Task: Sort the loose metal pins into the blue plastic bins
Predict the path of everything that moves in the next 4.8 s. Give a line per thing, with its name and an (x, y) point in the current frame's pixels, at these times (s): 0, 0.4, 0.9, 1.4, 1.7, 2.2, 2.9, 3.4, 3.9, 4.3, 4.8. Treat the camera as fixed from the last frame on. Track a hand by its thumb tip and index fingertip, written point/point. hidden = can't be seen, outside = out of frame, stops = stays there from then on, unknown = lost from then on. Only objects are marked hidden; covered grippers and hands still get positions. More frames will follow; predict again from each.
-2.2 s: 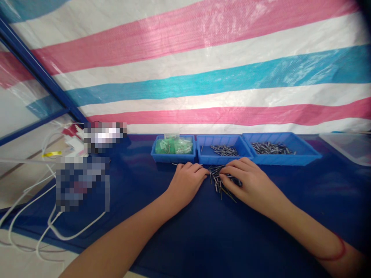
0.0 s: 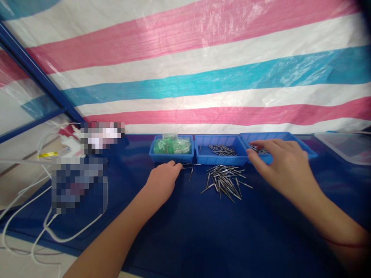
metal pin: hidden (180, 186) (196, 171) (211, 176) (211, 176) (217, 172) hidden hidden hidden hidden hidden
metal pin: hidden hidden hidden hidden hidden hidden (210, 187) (208, 186) (213, 178) (212, 177) (216, 173)
left hand: (175, 173)/(182, 170) (178, 185)/(172, 178) (191, 176)/(192, 180) (210, 172)/(209, 168) (210, 172)/(209, 172) (209, 172)/(210, 172) (207, 190)/(207, 185) (205, 184)/(202, 187) (211, 179)/(214, 176) (212, 174)/(211, 173) (212, 174)/(211, 176)
right hand: (251, 152)/(252, 145) (242, 158)/(240, 153) (221, 176)/(218, 172) (214, 183)/(210, 186) (212, 182)/(209, 185) (219, 176)/(220, 178) (259, 155)/(262, 154) (233, 190)/(238, 194) (217, 184)/(214, 190) (214, 181)/(211, 183) (220, 175)/(221, 179)

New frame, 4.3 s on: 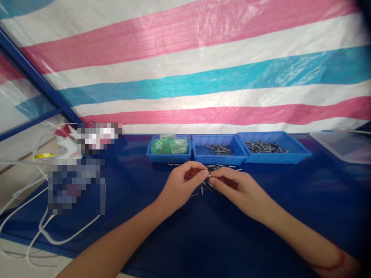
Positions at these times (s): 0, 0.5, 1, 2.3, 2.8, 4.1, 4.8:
metal pin: hidden (199, 206) (196, 200) (211, 179) (213, 178) hidden hidden
left hand: (208, 173)/(207, 173) (209, 174)/(208, 175) (208, 213)/(191, 200) (218, 188)/(214, 186) (217, 186)/(211, 184) (188, 175)/(189, 174) (204, 181)/(209, 176)
right hand: (211, 180)/(207, 183) (216, 175)/(217, 179) (264, 140)/(268, 134) (214, 179)/(212, 182) (218, 178)/(215, 181) (240, 156)/(237, 151) (212, 183)/(207, 180)

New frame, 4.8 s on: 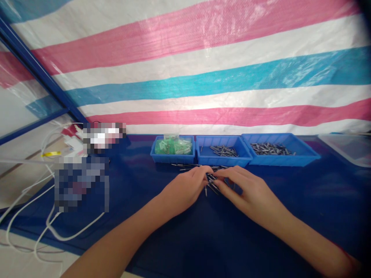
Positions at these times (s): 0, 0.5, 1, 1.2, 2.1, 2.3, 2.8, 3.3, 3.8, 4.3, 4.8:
metal pin: hidden hidden hidden hidden hidden hidden (208, 182) (211, 180) (213, 180) (218, 173) hidden
left hand: (209, 182)/(214, 176) (212, 178)/(212, 172) (213, 176)/(212, 177) (209, 173)/(210, 174) (211, 192)/(216, 183) (208, 189)/(214, 185) (206, 184)/(210, 179) (210, 177)/(213, 167) (214, 177)/(214, 174) (210, 174)/(210, 172) (213, 190)/(216, 179)
right hand: (217, 184)/(211, 180) (214, 188)/(210, 193) (213, 184)/(210, 188) (213, 183)/(212, 186) (274, 142)/(275, 137) (254, 151)/(254, 144) (223, 177)/(218, 175) (214, 186)/(210, 187) (212, 185)/(208, 187) (219, 178)/(220, 178) (272, 141)/(269, 139)

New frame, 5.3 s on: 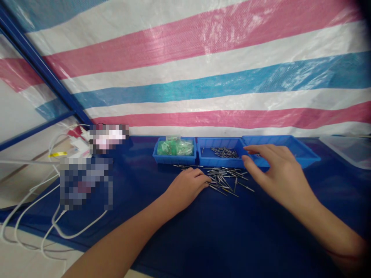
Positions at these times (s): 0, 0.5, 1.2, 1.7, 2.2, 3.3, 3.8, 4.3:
metal pin: hidden (211, 172) (218, 177) (214, 171) hidden hidden hidden hidden
metal pin: hidden hidden hidden hidden (208, 182) (215, 180) (212, 174) hidden
left hand: (210, 185)/(212, 182) (206, 174)/(211, 171) (220, 183)/(222, 183) (217, 181)/(213, 174) (205, 184)/(206, 183) (221, 188)/(220, 186) (218, 183)/(217, 178) (208, 185)/(209, 184)
right hand: (245, 158)/(244, 152) (222, 178)/(218, 175) (221, 178)/(218, 178) (227, 175)/(222, 177) (270, 147)/(272, 143) (221, 180)/(218, 180) (225, 173)/(223, 177) (271, 144)/(272, 140)

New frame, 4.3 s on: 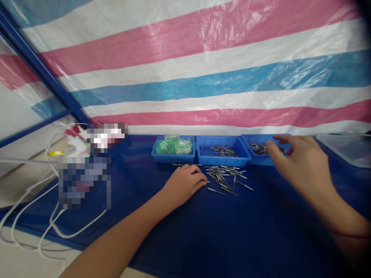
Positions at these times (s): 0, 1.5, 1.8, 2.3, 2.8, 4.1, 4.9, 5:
metal pin: (208, 182) (213, 173) (218, 173) hidden hidden hidden hidden hidden
metal pin: hidden hidden hidden hidden (213, 173) (266, 134) hidden hidden
left hand: (207, 183)/(207, 183) (212, 171)/(207, 163) (211, 172)/(205, 157) (215, 185)/(217, 179) (212, 176)/(213, 177) (200, 173)/(201, 166) (191, 172)/(192, 173) (191, 172)/(192, 174)
right hand: (269, 143)/(271, 139) (216, 179)/(212, 181) (219, 176)/(216, 175) (269, 144)/(264, 145) (222, 177)/(217, 172) (271, 144)/(272, 144) (230, 169)/(229, 162) (227, 172)/(226, 167)

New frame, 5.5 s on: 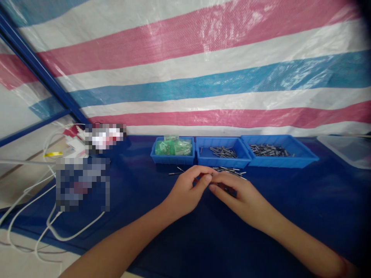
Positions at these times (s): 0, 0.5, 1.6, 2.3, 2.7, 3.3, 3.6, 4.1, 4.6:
metal pin: hidden hidden (198, 173) (206, 177) (211, 179) (212, 178) (215, 173) hidden hidden
metal pin: hidden hidden hidden hidden (158, 188) (158, 188) (158, 188) (158, 188) (158, 209)
left hand: (211, 176)/(217, 175) (214, 178)/(216, 179) (193, 177)/(194, 172) (191, 171)/(198, 163) (212, 178)/(214, 166) (210, 175)/(211, 175) (208, 173)/(209, 173) (197, 183)/(192, 183) (170, 202)/(168, 197)
right hand: (213, 188)/(205, 187) (212, 185)/(207, 190) (272, 142)/(271, 144) (223, 176)/(221, 177) (210, 187)/(211, 195) (212, 184)/(209, 187) (218, 178)/(218, 179) (269, 145)/(263, 150) (255, 151)/(256, 144)

